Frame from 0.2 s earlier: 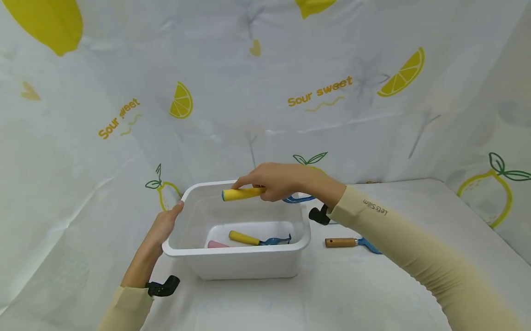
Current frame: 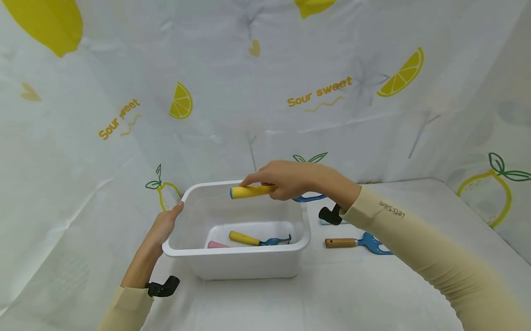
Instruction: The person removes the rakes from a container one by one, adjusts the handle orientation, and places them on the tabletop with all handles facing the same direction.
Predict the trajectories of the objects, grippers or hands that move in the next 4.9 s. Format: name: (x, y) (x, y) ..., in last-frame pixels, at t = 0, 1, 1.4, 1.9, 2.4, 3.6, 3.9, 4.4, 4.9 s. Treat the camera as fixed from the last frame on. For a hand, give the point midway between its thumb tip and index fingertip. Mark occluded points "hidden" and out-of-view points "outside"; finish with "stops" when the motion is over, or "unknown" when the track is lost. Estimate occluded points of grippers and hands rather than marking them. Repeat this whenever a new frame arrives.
large blue rake with yellow handle: (278, 191) (333, 197) (353, 206) (373, 230) (376, 257) (381, 272) (381, 274) stops
right hand: (262, 191) (314, 196) (337, 206) (357, 230) (360, 258) (361, 275) (363, 276) (363, 276) (356, 253)

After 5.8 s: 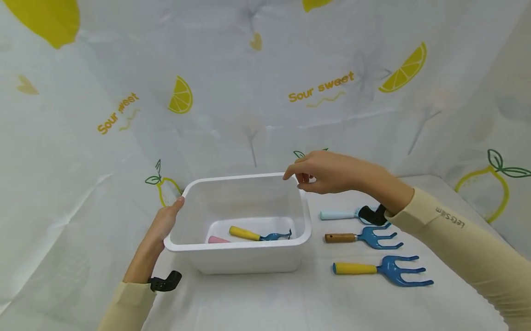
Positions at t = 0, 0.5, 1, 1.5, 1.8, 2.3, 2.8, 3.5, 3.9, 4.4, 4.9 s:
right hand: (299, 186) (277, 186) (257, 190) (235, 198) (234, 205) (237, 213) (237, 221) (241, 231) (248, 236) (250, 238) (243, 236)

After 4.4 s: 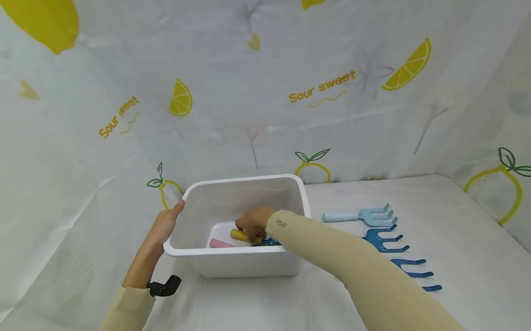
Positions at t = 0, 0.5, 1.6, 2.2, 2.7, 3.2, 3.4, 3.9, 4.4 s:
second blue rake with yellow handle: (261, 241) (257, 239) (246, 222) (241, 214) (240, 207) (243, 199) (247, 195) (273, 189) (311, 185)
right hand: (251, 241) (244, 239) (230, 220) (225, 210) (223, 204) (223, 196) (227, 193) (251, 186) (290, 184)

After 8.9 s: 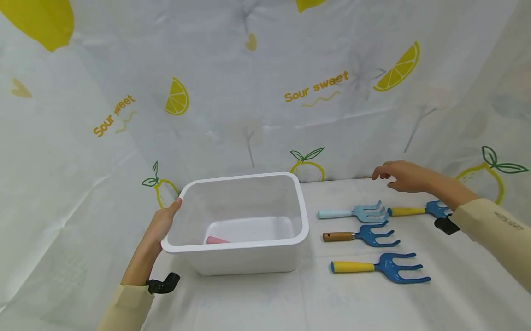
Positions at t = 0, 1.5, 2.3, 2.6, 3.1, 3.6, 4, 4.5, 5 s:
right hand: (387, 185) (275, 188) (236, 191) (237, 196) (236, 208) (235, 221) (236, 230) (237, 242) (240, 246)

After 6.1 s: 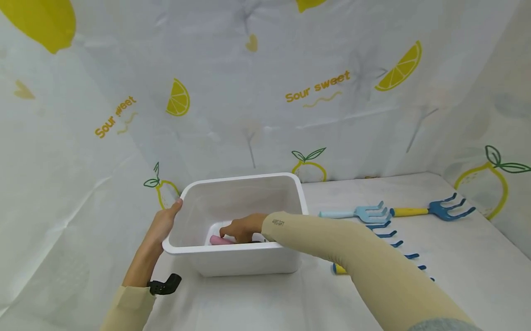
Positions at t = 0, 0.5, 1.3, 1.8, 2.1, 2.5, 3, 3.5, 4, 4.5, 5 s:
purple rake with pink handle: (237, 242) (245, 238) (244, 234) (239, 227) (237, 224) (232, 220) (229, 214) (229, 212) (238, 206) (244, 190) (267, 184)
small green plastic rake: hidden (269, 238) (268, 238) (263, 236) (261, 234) (257, 231) (266, 236) stops
right hand: (237, 245) (236, 237) (233, 232) (224, 224) (222, 221) (217, 216) (211, 208) (211, 207) (222, 203) (226, 186) (253, 180)

